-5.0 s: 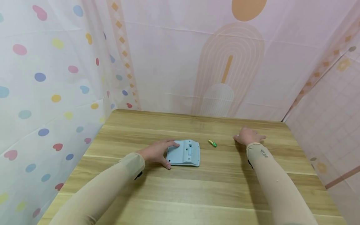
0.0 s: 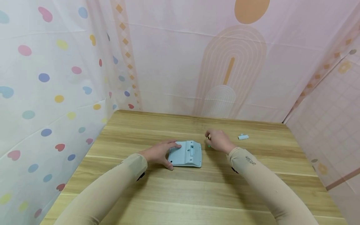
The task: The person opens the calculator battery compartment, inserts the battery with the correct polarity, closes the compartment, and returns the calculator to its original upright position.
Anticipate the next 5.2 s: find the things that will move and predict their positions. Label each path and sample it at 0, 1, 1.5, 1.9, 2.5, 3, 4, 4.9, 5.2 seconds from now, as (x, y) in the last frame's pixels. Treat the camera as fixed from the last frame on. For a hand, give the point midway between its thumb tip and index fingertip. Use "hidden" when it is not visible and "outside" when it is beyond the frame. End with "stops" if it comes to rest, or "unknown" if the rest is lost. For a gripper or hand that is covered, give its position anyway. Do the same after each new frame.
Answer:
green and gold battery: (209, 137) (195, 144) (194, 146) (192, 150) stops
right hand: (197, 138) (184, 142) (183, 144) (182, 145) (182, 146) (182, 153) stops

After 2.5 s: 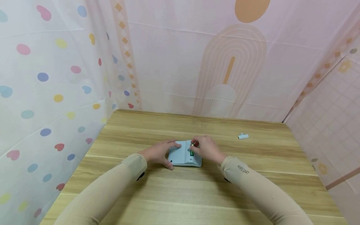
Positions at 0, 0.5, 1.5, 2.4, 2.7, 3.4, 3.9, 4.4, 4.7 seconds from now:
right hand: (182, 146) (182, 153) (183, 155) stops

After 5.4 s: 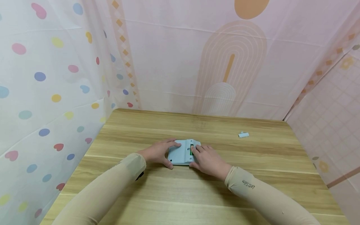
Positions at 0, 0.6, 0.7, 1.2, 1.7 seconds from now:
right hand: (182, 155) (187, 155) (190, 154) (211, 145) (229, 132)

